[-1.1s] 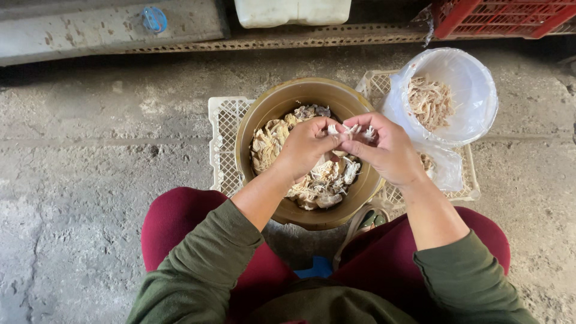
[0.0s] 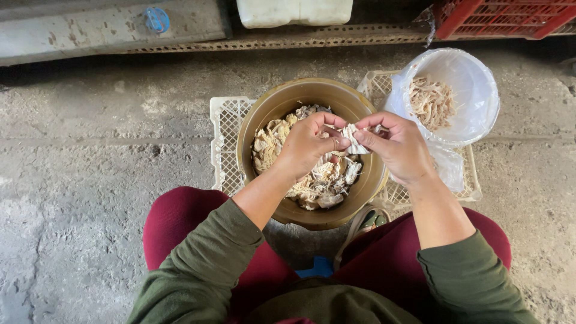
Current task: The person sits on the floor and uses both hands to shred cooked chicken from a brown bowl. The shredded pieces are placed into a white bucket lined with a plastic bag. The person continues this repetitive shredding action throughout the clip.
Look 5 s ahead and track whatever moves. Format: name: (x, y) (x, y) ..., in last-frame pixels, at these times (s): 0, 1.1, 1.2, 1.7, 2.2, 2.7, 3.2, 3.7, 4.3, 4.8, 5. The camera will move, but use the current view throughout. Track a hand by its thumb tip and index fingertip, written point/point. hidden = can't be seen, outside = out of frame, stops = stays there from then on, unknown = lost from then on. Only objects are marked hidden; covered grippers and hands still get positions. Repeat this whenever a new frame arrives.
piece of cooked chicken: (349, 138) (344, 134) (343, 135) (339, 136) (329, 135) (343, 133) (329, 129) (332, 131) (337, 129) (346, 133) (334, 136)
handful of chicken shreds: (374, 131) (367, 137) (367, 138) (378, 130) (371, 129) (363, 133) (363, 133) (368, 133) (373, 139) (364, 140) (367, 135)
left hand: (345, 141)/(344, 128) (345, 141)/(343, 141) (345, 140)/(342, 142) (342, 138)/(341, 139) (333, 139)/(339, 114) (339, 144)/(341, 133) (340, 137)/(342, 128) (337, 134)/(334, 133) (335, 135)/(337, 135) (346, 139)/(343, 140) (344, 140)/(343, 143)
right hand: (359, 134)/(358, 128) (355, 140)/(351, 134) (352, 144)/(350, 138) (384, 127)/(382, 119) (359, 135)/(358, 125) (353, 140)/(348, 134) (359, 135)/(353, 132) (357, 133)/(354, 133) (365, 133)/(362, 128) (355, 144)/(352, 140) (369, 131)/(369, 131)

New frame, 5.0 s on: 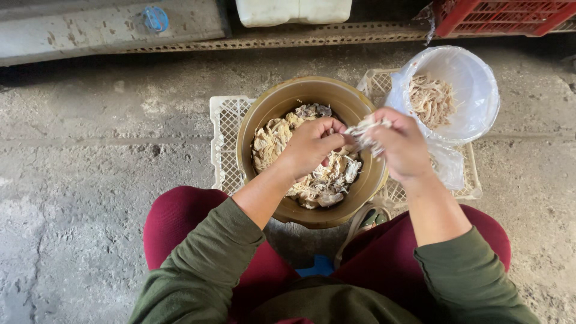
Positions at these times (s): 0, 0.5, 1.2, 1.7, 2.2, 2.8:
left hand: (346, 140)/(344, 142) (335, 139)/(352, 121) (342, 141)/(342, 132) (345, 139)/(345, 134) (342, 140)/(343, 136) (340, 142)/(339, 138)
right hand: (370, 130)/(370, 131) (357, 133)/(356, 125) (354, 143)/(353, 138) (357, 139)/(354, 137) (364, 126)/(362, 124) (352, 143)/(349, 137)

